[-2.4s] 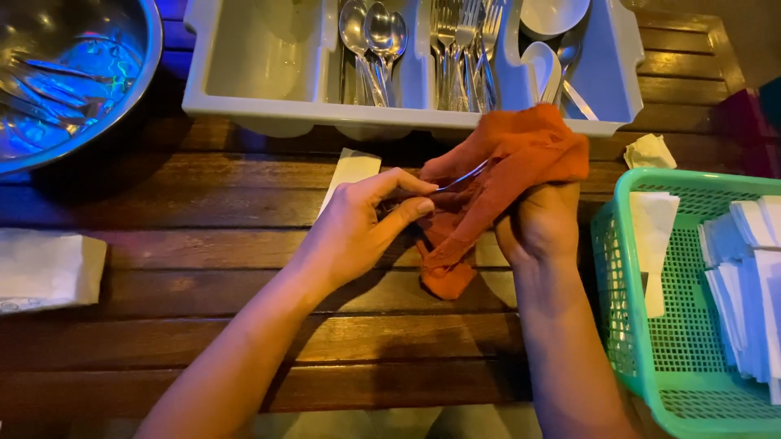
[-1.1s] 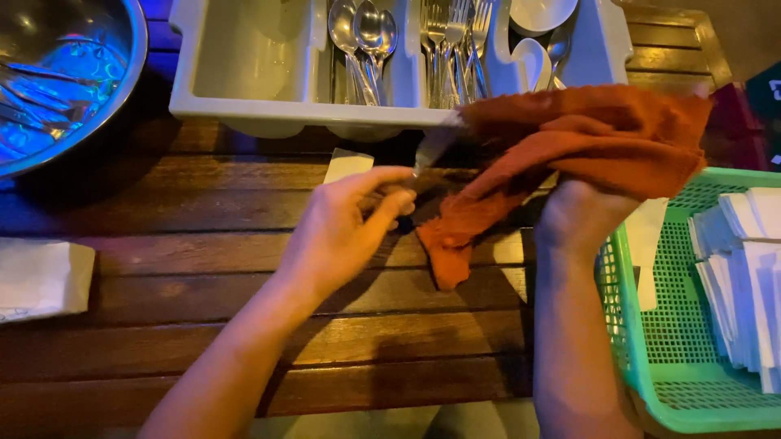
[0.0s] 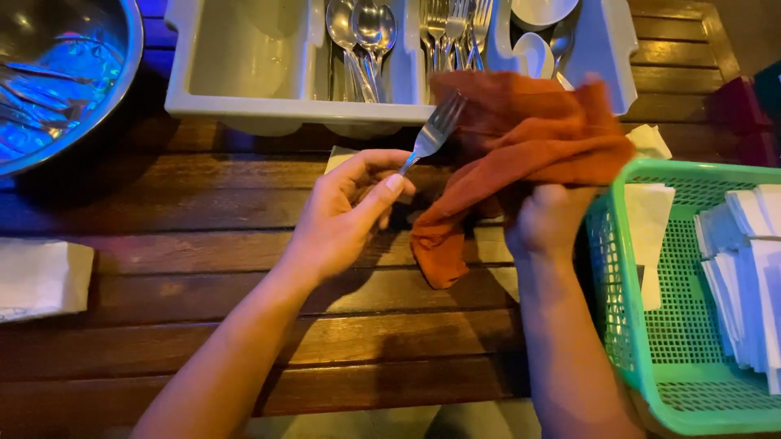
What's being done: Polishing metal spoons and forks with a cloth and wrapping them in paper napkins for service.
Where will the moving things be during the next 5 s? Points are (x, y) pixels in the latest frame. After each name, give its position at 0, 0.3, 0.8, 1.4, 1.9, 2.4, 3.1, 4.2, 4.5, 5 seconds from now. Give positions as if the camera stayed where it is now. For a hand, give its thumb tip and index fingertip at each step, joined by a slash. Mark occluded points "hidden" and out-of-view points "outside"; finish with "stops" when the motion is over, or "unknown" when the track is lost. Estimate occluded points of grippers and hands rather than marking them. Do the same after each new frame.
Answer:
metal fork: (412, 159) (426, 178) (431, 185) (418, 169) (427, 179) (425, 183) (415, 182) (424, 184) (421, 185) (409, 164)
orange cloth: (525, 152) (466, 179) (488, 172) (454, 184) (470, 181) (475, 179) (494, 171) (483, 176) (490, 172) (462, 181)
left hand: (400, 183)/(411, 165) (411, 190)/(421, 204) (412, 190)/(419, 201) (401, 185)/(410, 197) (415, 192)/(414, 200) (413, 192)/(410, 200) (396, 183)/(398, 197) (413, 192)/(412, 201) (405, 190)/(403, 198) (392, 176)/(403, 185)
right hand: (523, 148)/(558, 108) (484, 154)/(511, 115) (511, 142)/(515, 119) (489, 148)/(486, 126) (451, 163)/(493, 110) (471, 164)/(498, 127) (476, 158)/(497, 131) (486, 158)/(510, 135) (503, 147)/(520, 126) (442, 161)/(463, 131)

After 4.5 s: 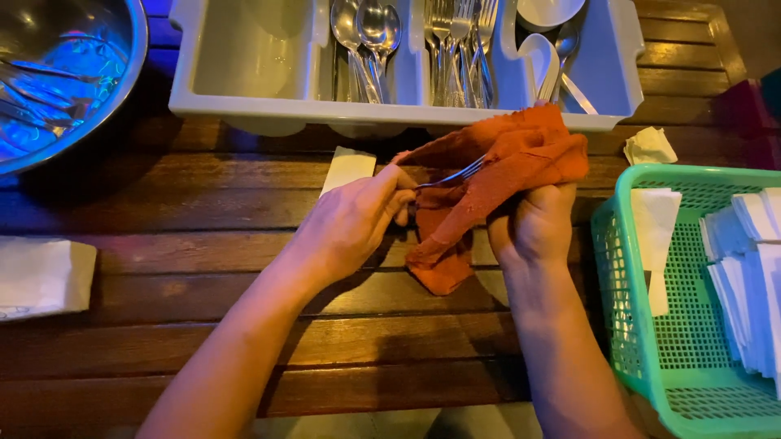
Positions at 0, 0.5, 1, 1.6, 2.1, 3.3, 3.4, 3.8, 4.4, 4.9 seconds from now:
metal fork: (425, 187) (413, 166) (428, 179) (416, 188) (426, 171) (392, 155) (406, 164) (428, 179) (422, 185) (441, 180)
orange cloth: (494, 174) (466, 183) (473, 182) (508, 171) (458, 182) (531, 161) (498, 165) (472, 179) (497, 172) (480, 171)
left hand: (409, 192)/(406, 200) (396, 178)/(407, 187) (412, 192)/(409, 202) (396, 189)/(398, 198) (405, 188)/(412, 196) (383, 167)/(398, 174) (395, 176)/(409, 181) (417, 192)/(415, 200) (408, 188)/(407, 199) (421, 212)/(424, 200)
right hand: (508, 149)/(525, 128) (447, 163)/(467, 132) (451, 168)/(468, 132) (550, 135)/(544, 138) (464, 172)/(490, 137) (555, 134)/(572, 97) (506, 148)/(523, 112) (432, 182)/(455, 145) (514, 154)/(529, 134) (475, 177)/(505, 137)

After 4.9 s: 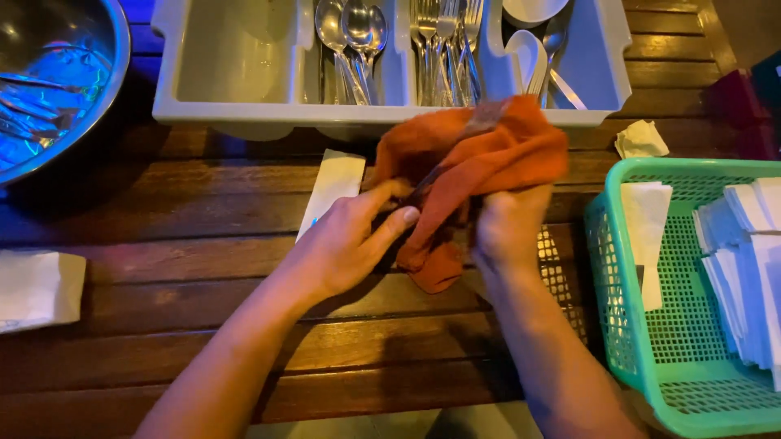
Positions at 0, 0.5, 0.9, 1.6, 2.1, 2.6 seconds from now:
metal fork: (430, 179) (436, 156) (383, 173) (302, 149) (412, 188) (401, 190)
orange cloth: (470, 168) (453, 174) (434, 189) (446, 171) (467, 175) (479, 181)
left hand: (410, 212)/(414, 200) (413, 217)/(408, 209) (394, 178)/(397, 163) (304, 157)/(334, 140) (407, 207)/(408, 205) (401, 197)/(399, 184)
right hand: (465, 175)/(493, 134) (429, 194)/(447, 150) (396, 226)/(406, 163) (459, 147)/(473, 126) (467, 166)/(502, 106) (515, 163)/(563, 115)

